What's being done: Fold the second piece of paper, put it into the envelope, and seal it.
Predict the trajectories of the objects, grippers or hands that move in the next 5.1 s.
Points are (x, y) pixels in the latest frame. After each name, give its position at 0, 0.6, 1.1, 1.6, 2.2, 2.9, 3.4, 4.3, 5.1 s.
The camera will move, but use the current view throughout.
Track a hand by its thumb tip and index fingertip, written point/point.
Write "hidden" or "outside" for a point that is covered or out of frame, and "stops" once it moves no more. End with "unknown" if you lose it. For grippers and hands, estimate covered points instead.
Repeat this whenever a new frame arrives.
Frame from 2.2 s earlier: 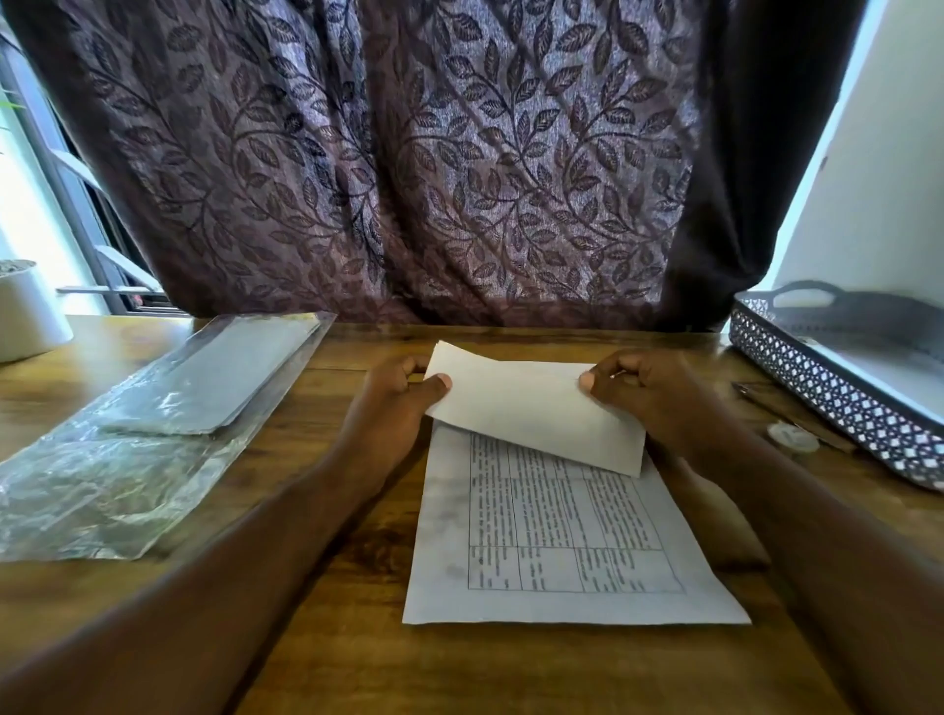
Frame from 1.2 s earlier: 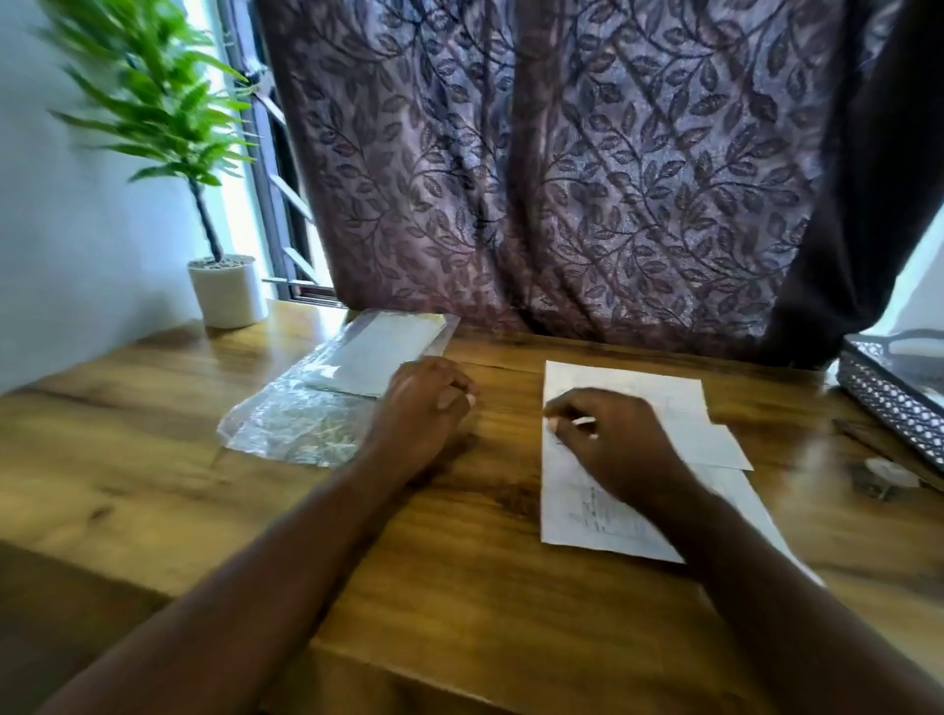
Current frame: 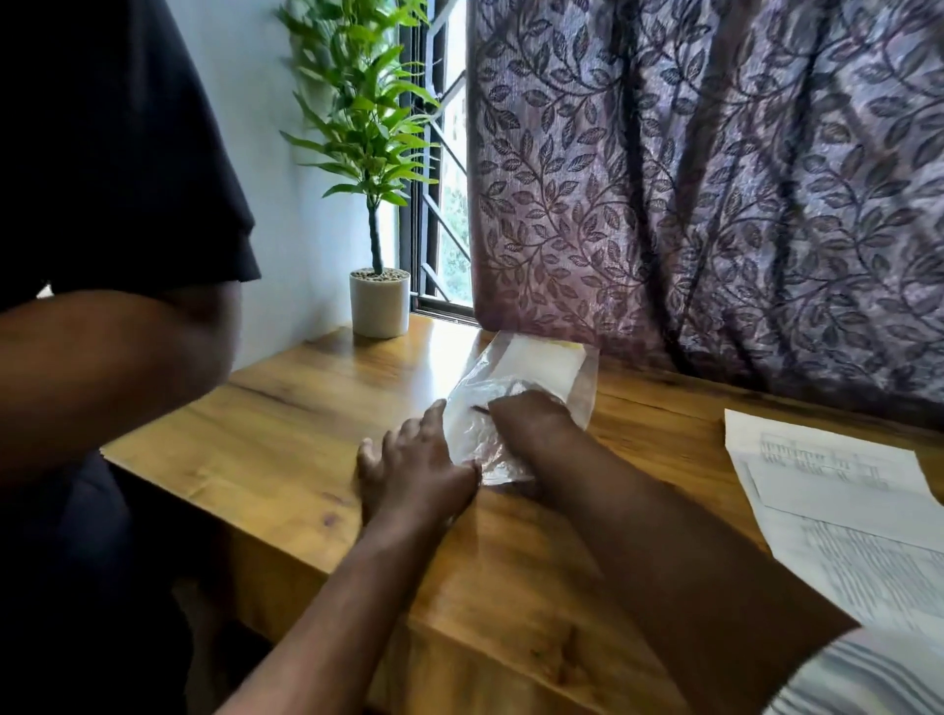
long white envelope: (531, 372) (535, 376) (473, 400) (722, 353) (820, 530) (746, 503) (749, 520) (763, 557) (782, 549)
left hand: (474, 453)/(439, 388) (471, 463)/(445, 389) (480, 442)/(442, 399) (487, 434)/(470, 387) (865, 485)/(834, 446) (845, 449)/(837, 438) (841, 441)/(854, 448) (888, 465)/(894, 457) (884, 459)/(880, 457)
right hand: (490, 416)/(503, 408) (500, 409)/(492, 397) (494, 422)/(491, 402) outside/(932, 263) outside outside/(941, 474) outside outside outside

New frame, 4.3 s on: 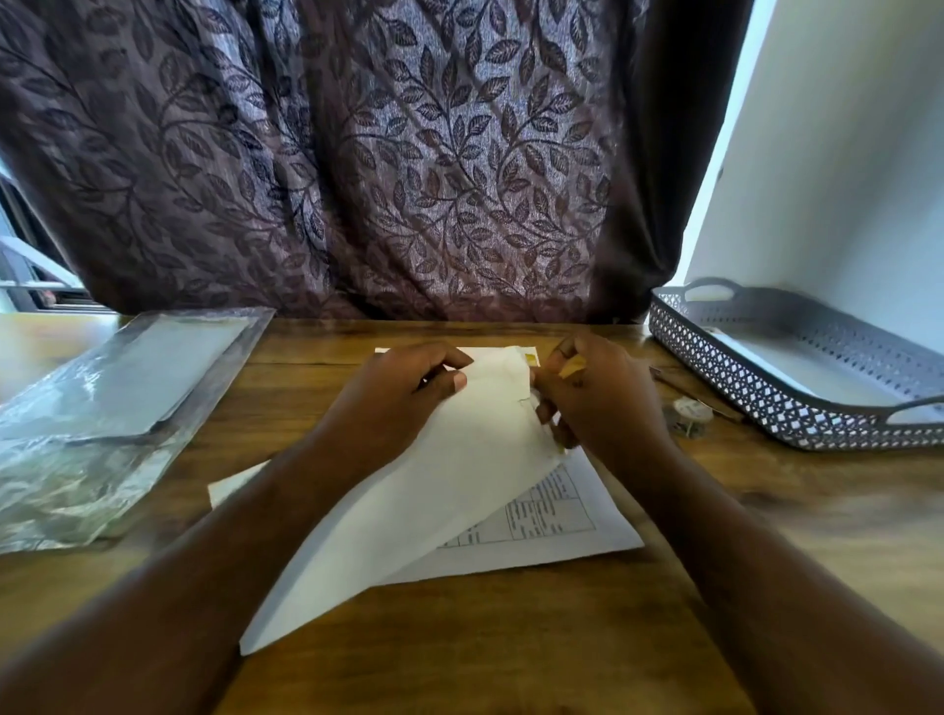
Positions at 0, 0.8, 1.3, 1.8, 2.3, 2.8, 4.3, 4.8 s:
folded white paper: hidden hidden hidden hidden hidden (490, 421) (541, 340) hidden
long white envelope: (420, 486) (429, 472) (424, 435) (437, 386) (425, 386) (399, 369) (383, 373) (439, 387)
left hand: (459, 370)/(471, 360) (452, 366)/(460, 363) (489, 377)/(470, 331) (483, 448)/(485, 314) (467, 430)/(472, 306) (436, 418)/(406, 282) (439, 420)/(393, 287) (484, 446)/(461, 319)
right hand: (531, 365)/(550, 371) (512, 400)/(510, 411) (511, 382)/(490, 391) (524, 348)/(496, 339) (519, 359)/(488, 351) (528, 429)/(539, 381) (618, 313)/(602, 314) (534, 353)/(527, 360)

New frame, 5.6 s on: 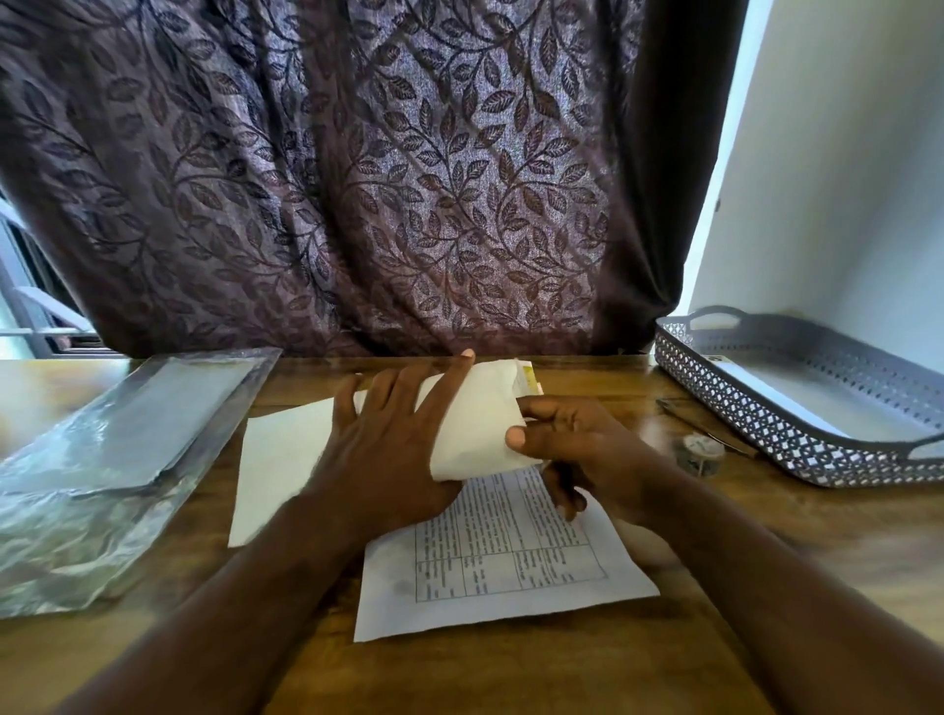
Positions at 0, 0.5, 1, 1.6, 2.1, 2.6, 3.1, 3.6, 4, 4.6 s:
long white envelope: (420, 439) (421, 440) (439, 455) (485, 545) (474, 562) (460, 578) (480, 582) (487, 578) (480, 576) (473, 577)
left hand: (471, 479)/(454, 366) (492, 505)/(456, 365) (402, 396)/(382, 353) (481, 446)/(482, 415) (479, 422)/(474, 418) (466, 438)/(474, 434) (491, 424)/(479, 457) (487, 447)/(486, 434) (482, 436)/(484, 439) (475, 432)/(475, 441)
right hand: (509, 432)/(487, 422) (506, 425)/(516, 390) (553, 401)/(558, 383) (540, 391)/(516, 411) (511, 434)/(509, 442) (497, 440)/(495, 447) (486, 454)/(495, 457) (491, 442)/(495, 457) (495, 456)/(493, 460) (495, 448)/(485, 460)

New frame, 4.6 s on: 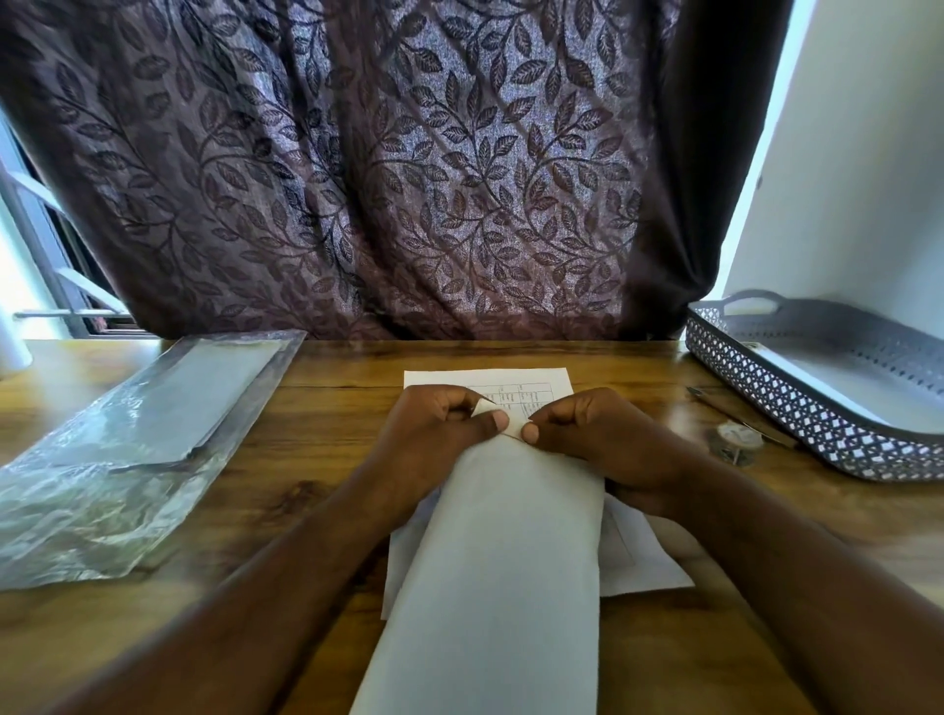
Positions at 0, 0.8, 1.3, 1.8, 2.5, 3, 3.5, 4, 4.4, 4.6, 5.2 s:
long white envelope: (504, 560) (484, 540) (522, 495) (558, 453) (533, 482) (535, 503) stops
small roll of stamps: (737, 444) (737, 444) (737, 444) (737, 444) (737, 444) (733, 443) (616, 435) (578, 454) (573, 456) (572, 450) (728, 418)
left hand: (504, 415)/(504, 424) (475, 396)/(483, 400) unknown
right hand: (524, 431)/(513, 443) (555, 416)/(541, 430) (559, 370)/(525, 372) (578, 379)/(566, 386) (566, 415)/(568, 390) (715, 425)/(745, 421) (605, 460)/(608, 416) (566, 483)/(570, 436) (573, 482)/(559, 428) (562, 475)/(554, 416) (719, 414)/(733, 354)

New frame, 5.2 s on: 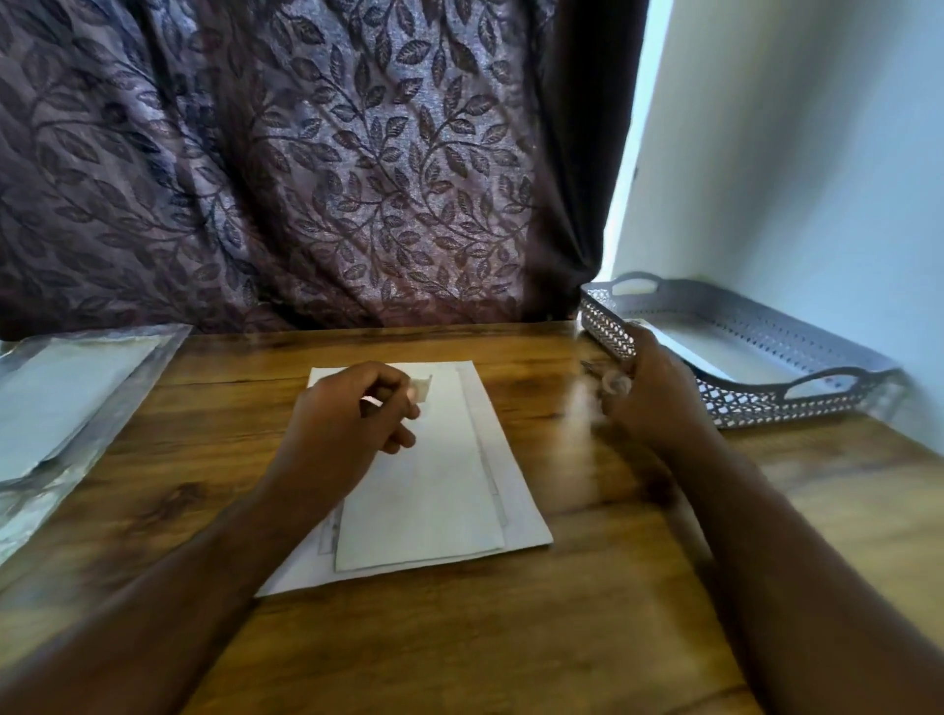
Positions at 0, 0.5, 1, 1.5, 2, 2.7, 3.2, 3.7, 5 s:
long white envelope: (420, 464) (420, 464) (420, 464) (420, 461) (423, 461) (448, 517) (433, 508) (434, 510) (440, 513)
small roll of stamps: (615, 386) (623, 395) (631, 402) stops
single postage stamp: (419, 389) (458, 405) (458, 419) (468, 410) (474, 410) (478, 391) (442, 404) stops
left hand: (403, 389)/(412, 390) (438, 409)/(450, 403) (438, 418)/(453, 399) (410, 399)/(396, 364) (452, 400)/(432, 363) (447, 424)/(428, 396) (447, 424)/(419, 383) (445, 425)/(432, 392) (447, 428)/(432, 407)
right hand: (609, 383)/(619, 329) (576, 360)/(578, 359) (468, 416)/(472, 436) (477, 407)/(481, 425) (479, 406)/(487, 426) (487, 390)/(486, 411) (446, 395)/(461, 407) (441, 394)/(460, 394) (460, 402)/(475, 397)

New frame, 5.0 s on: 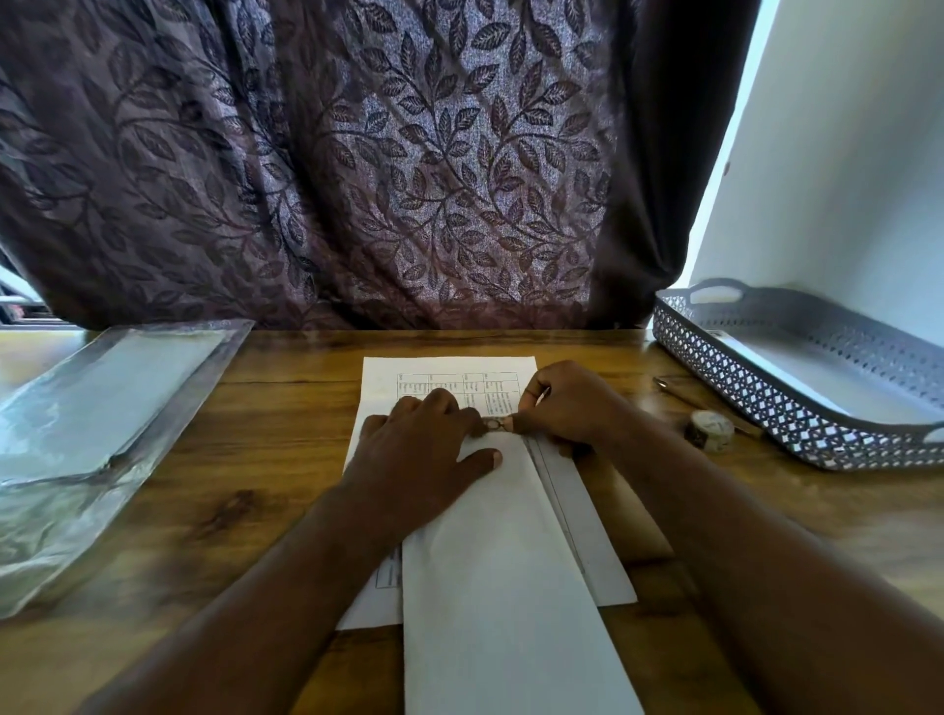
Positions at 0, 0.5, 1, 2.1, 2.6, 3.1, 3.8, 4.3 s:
long white envelope: (497, 560) (501, 557) (496, 558) (501, 558) (549, 551) (549, 513) (472, 417) (472, 385)
single postage stamp: (497, 423) (483, 421) (490, 422) (490, 425) (498, 418) (529, 367) (452, 311) (408, 307)
left hand: (500, 449)/(483, 423) (503, 448)/(482, 425) (500, 449)/(479, 427) (499, 445)/(467, 394) (448, 414)/(468, 372) (457, 375)/(464, 362) (418, 374)/(428, 380) (423, 377)/(428, 369)
right hand: (513, 417)/(529, 412) (475, 407)/(524, 396) (490, 409)/(525, 405) (490, 421)/(500, 404) (502, 414)/(511, 411) (532, 369)/(528, 373) (504, 407)/(493, 415) (549, 390)/(551, 394)

